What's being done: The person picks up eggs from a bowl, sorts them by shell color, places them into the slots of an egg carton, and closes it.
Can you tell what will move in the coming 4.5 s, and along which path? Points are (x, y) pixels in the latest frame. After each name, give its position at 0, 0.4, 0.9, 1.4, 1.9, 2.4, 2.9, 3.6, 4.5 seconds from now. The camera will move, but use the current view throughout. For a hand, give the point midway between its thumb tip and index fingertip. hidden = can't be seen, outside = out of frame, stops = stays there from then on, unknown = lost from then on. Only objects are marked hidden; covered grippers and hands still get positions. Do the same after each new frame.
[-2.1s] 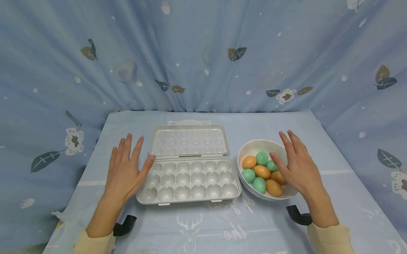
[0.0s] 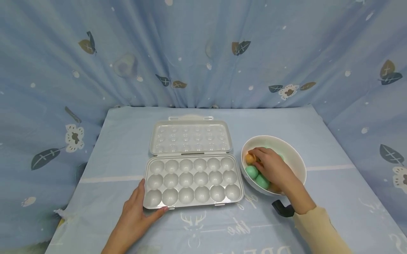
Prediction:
orange egg: (251, 159) (250, 157) (253, 154) (258, 148) (246, 145) (225, 145) (203, 149) (180, 155) (157, 163)
right hand: (250, 159) (247, 157) (250, 155) (254, 147) (243, 145) (222, 145) (198, 150) (175, 157) (152, 165)

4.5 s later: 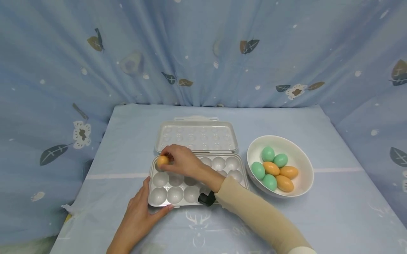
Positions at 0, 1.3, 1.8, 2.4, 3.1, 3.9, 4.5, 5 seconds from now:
right hand: (158, 163) (165, 153) (187, 144) (214, 144) (246, 150) (267, 161) (267, 167) (262, 167)

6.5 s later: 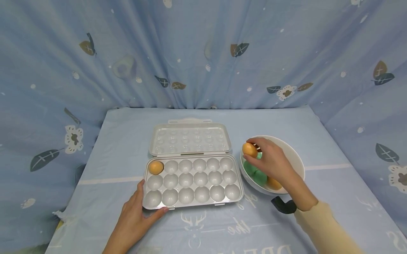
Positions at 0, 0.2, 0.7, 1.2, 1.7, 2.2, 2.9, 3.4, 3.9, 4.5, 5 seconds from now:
orange egg: (249, 150) (244, 148) (232, 145) (216, 145) (200, 148) (188, 153) (175, 159) (171, 165) stops
right hand: (245, 150) (239, 148) (227, 145) (211, 145) (196, 149) (184, 154) (172, 161) (166, 168) (165, 167) (178, 159) (194, 155)

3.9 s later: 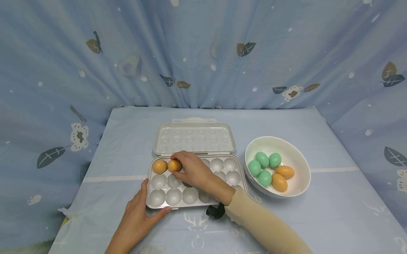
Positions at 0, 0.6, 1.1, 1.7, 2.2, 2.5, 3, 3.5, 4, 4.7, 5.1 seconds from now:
orange egg: (285, 172) (285, 172) (285, 172) (285, 172) (285, 172) (285, 172) (285, 172) (285, 172) (283, 172) (270, 170) (266, 168)
right hand: (170, 167) (182, 159) (199, 155) (225, 155) (247, 156) (256, 157) (271, 163) (280, 169) (280, 171) (268, 168) (262, 167)

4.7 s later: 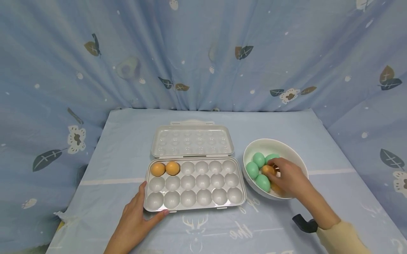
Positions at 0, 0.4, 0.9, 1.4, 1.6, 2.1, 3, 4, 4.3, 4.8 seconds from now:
orange egg: (268, 171) (265, 169) (265, 167) (260, 160) (256, 157) (247, 149) (225, 149) (199, 159) (192, 162) (188, 167)
right hand: (266, 170) (260, 169) (260, 168) (258, 159) (254, 156) (245, 150) (222, 149) (195, 159) (188, 164) (183, 167)

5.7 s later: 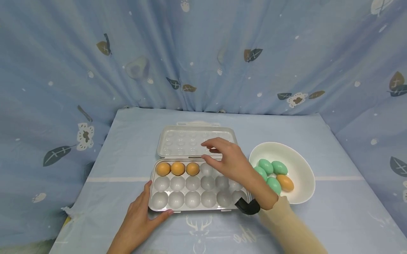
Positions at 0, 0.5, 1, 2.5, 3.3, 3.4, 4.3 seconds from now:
right hand: (201, 152) (227, 145) (249, 145) (282, 168) (284, 178) (283, 179) (277, 179)

